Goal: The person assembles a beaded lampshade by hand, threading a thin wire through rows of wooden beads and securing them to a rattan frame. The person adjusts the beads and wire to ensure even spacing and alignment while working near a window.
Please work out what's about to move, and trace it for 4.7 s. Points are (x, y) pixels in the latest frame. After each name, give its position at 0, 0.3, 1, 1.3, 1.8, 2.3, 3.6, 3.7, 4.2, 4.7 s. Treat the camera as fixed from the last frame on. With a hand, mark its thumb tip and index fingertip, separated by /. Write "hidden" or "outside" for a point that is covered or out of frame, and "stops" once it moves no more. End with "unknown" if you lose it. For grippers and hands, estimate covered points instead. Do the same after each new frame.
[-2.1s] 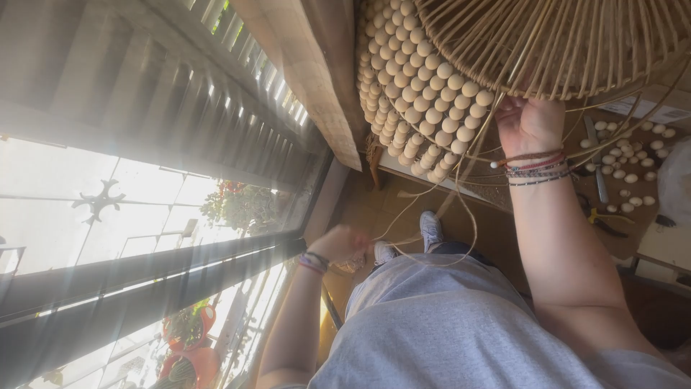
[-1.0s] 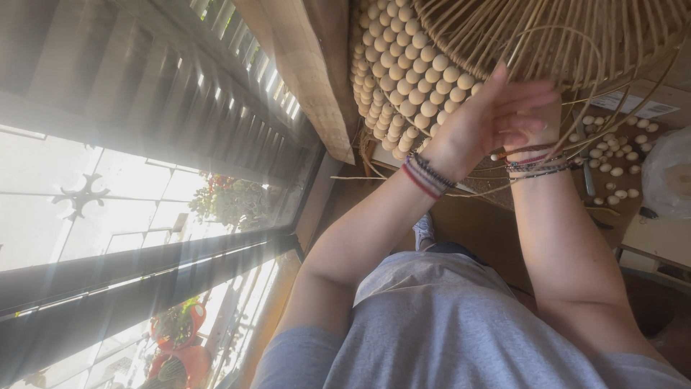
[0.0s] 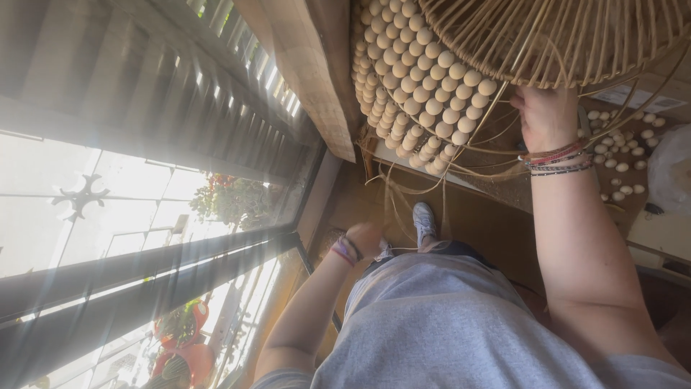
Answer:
beaded lampshade with woven top: (502, 65) (508, 69) (508, 70) (508, 70) (508, 70) (519, 64) (536, 38) (538, 40) (551, 29) (530, 21)
thin tan cord: (416, 192) (482, 220) (450, 195) (478, 194) (435, 186) (483, 159) (517, 141) (510, 143) (509, 152) (510, 119)
left hand: (374, 245)/(391, 227) (492, 136)/(494, 90) (435, 235)/(426, 241) (472, 190)/(476, 188) (484, 244)/(489, 244) (508, 97)/(523, 46) (571, 32)/(552, 30) (552, 32)/(550, 33) (593, 41)/(569, 44) (551, 61)/(542, 59)
right hand: (518, 69)/(531, 56) (521, 102)/(526, 111) (531, 117)/(532, 138) (530, 117)/(530, 138) (530, 112)/(530, 133) (537, 92)/(526, 119) (524, 67)/(538, 43) (523, 74)/(538, 44) (584, 82)/(616, 48) (551, 76)/(586, 51)

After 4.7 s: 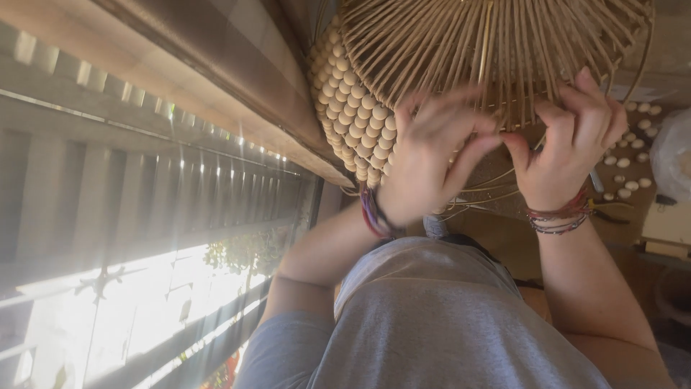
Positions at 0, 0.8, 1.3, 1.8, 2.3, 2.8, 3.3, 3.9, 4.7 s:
beaded lampshade with woven top: (477, 86) (480, 99) (483, 119) (484, 126) (467, 128) stops
thin tan cord: (470, 197) (523, 184) (505, 207) (502, 190) (498, 196) (462, 232) (471, 236) (480, 211) (501, 248)
left hand: (498, 140)/(490, 135) (507, 215)/(504, 235) (500, 255)/(496, 258) (480, 235)/(471, 244) (462, 210)/(435, 232) (478, 230)/(470, 236) (476, 222)/(479, 228) (470, 224)/(439, 233) (473, 232)/(445, 242)
right hand: (506, 143)/(539, 106) (528, 154)/(559, 113) (525, 163)/(569, 116) (515, 154)/(566, 110) (555, 154)/(542, 137) (465, 259)/(475, 264) (487, 265)/(494, 276) (480, 268)/(479, 272) (551, 180)/(585, 171)

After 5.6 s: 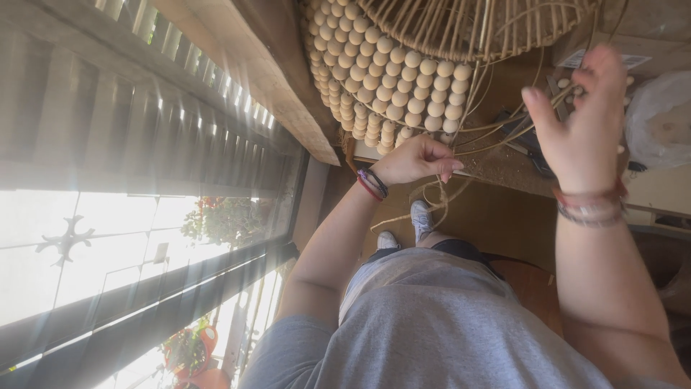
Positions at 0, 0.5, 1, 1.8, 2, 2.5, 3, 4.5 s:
beaded lampshade with woven top: (459, 59) (459, 59) (459, 59) (459, 59) (459, 59) (459, 59) (459, 59) (437, 25)
thin tan cord: (459, 184) (448, 185) (469, 170) (461, 196) (495, 201) (480, 161) (453, 159) (445, 129)
left hand: (463, 168)/(452, 180) (467, 156)/(469, 170) (470, 167)/(480, 156) (466, 166)/(452, 178) (462, 167)/(447, 178) (460, 165)/(446, 178) (460, 166)/(446, 179) (454, 160)/(457, 148)
right hand: (529, 88)/(604, 49) (454, 214)/(467, 218) (477, 179)/(477, 188) (475, 200)/(462, 184) (557, 137)/(503, 101) (535, 125)/(517, 91) (481, 172)/(471, 155) (440, 99)/(458, 110)

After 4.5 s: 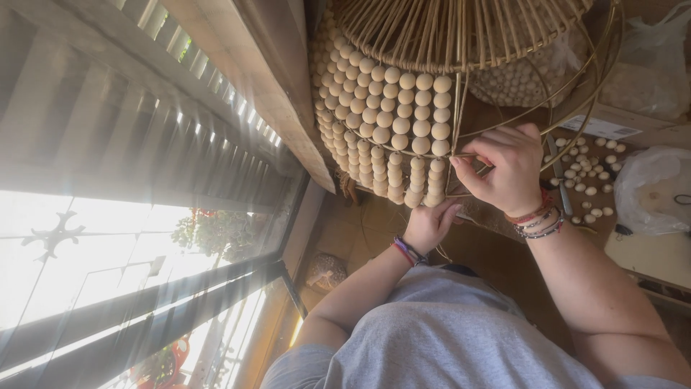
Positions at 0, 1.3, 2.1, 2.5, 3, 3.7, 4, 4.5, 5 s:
beaded lampshade with woven top: (459, 86) (460, 97) (478, 86) (486, 87) (477, 90) (447, 110) (445, 112) (447, 112) (468, 119)
thin tan cord: (453, 178) (494, 196) (496, 201) (493, 197) (491, 198) (480, 195) (479, 195) (491, 191) (502, 203)
left hand: (457, 207)/(461, 196) (448, 187)/(437, 160) (493, 149)/(478, 147) (498, 155)/(483, 147) (466, 152)/(460, 133) (425, 188)/(410, 189) (425, 188)/(413, 191) (404, 185)/(395, 176) (410, 191)/(418, 177)
right hand: (454, 154)/(469, 166) (500, 140)/(514, 150) (502, 146)/(524, 157) (503, 145)/(528, 156) (503, 134)/(529, 148) (500, 123)/(520, 136) (504, 124)/(524, 137) (521, 132)/(535, 142) (536, 152)/(541, 154)

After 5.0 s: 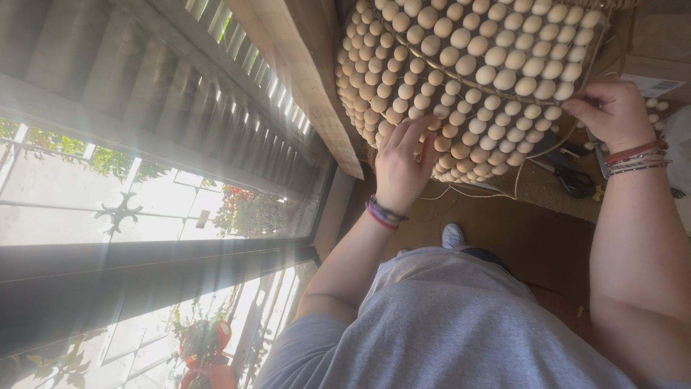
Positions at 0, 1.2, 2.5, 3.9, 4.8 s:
beaded lampshade with woven top: (484, 70) (501, 84) (500, 87) (512, 71) (498, 79)
thin tan cord: (529, 160) (542, 184) (534, 185) (544, 171) (537, 173)
left hand: (428, 134)/(435, 119) (438, 74)/(428, 63) (461, 101)/(455, 56) (557, 90)/(583, 63) (518, 52)/(559, 37)
right hand: (560, 102)/(566, 104) (585, 121)/(588, 113) (567, 136)/(569, 134) (562, 136)/(565, 134) (557, 135)/(562, 134)

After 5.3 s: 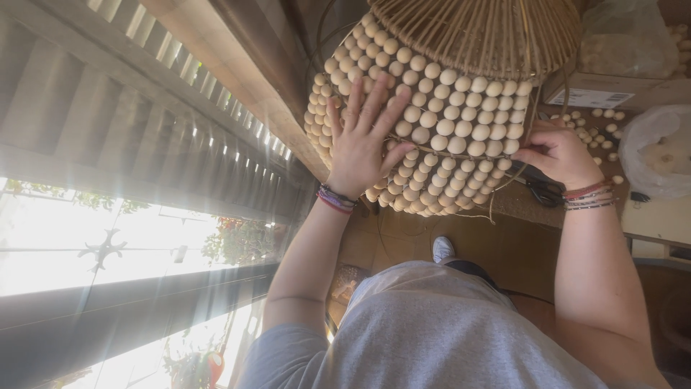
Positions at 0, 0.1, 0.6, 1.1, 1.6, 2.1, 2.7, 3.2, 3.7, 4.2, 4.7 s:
thin tan cord: (497, 189) (495, 189) (504, 199) (506, 200) (503, 201) (499, 200) (501, 189) (498, 194) (499, 197) (501, 197) (513, 200)
left hand: (418, 145)/(405, 92) (378, 127)/(357, 77) (363, 163)/(377, 165) (373, 79)/(346, 46) (403, 89)/(346, 44) (452, 109)/(396, 56) (475, 112)/(443, 62) (415, 131)/(396, 119) (409, 127)/(398, 123) (334, 140)/(337, 137) (361, 161)/(346, 148)
right hand: (511, 154)/(515, 154) (512, 150)/(515, 148) (533, 152)/(535, 152) (533, 157)/(537, 155) (529, 156)/(533, 153) (522, 153)/(526, 152) (516, 153)/(518, 151) (523, 145)/(523, 141) (526, 149)/(529, 148) (529, 147)/(532, 144) (546, 131)/(546, 123)

